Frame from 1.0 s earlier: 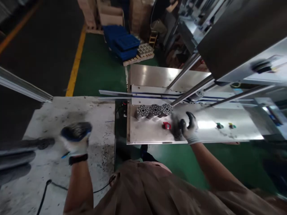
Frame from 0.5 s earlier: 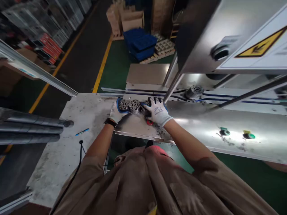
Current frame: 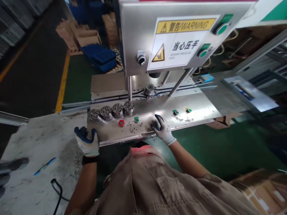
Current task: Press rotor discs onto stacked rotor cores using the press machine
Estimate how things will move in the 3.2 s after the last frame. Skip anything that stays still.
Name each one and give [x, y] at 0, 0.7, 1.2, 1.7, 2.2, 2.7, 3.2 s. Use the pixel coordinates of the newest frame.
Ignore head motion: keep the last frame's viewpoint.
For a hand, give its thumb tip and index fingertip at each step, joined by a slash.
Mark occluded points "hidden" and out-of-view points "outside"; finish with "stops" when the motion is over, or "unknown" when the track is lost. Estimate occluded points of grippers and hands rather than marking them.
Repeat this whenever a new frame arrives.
stacked rotor core with silver disc: [150, 90] [150, 90] [152, 115] outside outside outside outside
left hand: [97, 132]/[80, 127] [141, 134]/[132, 129] [160, 145]/[138, 137] unknown
right hand: [152, 125]/[154, 114] [147, 95]/[153, 86] [151, 124]/[148, 107] outside outside outside outside

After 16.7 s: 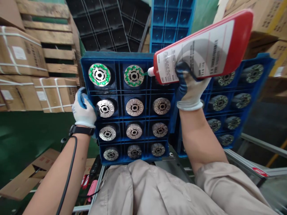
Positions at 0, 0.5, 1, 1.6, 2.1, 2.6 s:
red glue bottle with white label: [202, 51] [196, 53] [210, 61] [201, 58] [202, 57] hidden
left hand: [84, 95]/[86, 87] [82, 92]/[84, 86] [60, 92]/[63, 85] [61, 94]/[63, 86] [64, 95]/[66, 87] [67, 96]/[69, 88]
right hand: [173, 71]/[190, 55] [173, 74]/[190, 61] [191, 75]/[207, 67] [179, 75]/[194, 66] [177, 77]/[203, 62] unknown

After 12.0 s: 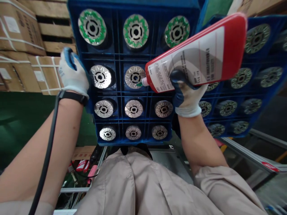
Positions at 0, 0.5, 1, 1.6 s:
red glue bottle with white label: [195, 57] [198, 54] [199, 52] [205, 48]
left hand: [73, 58]/[68, 49] [78, 58]/[73, 48] [83, 60]/[79, 51] [85, 64]/[79, 54]
right hand: [167, 82]/[186, 65] [170, 82]/[186, 64] [168, 81]/[189, 62] [173, 75]/[195, 60]

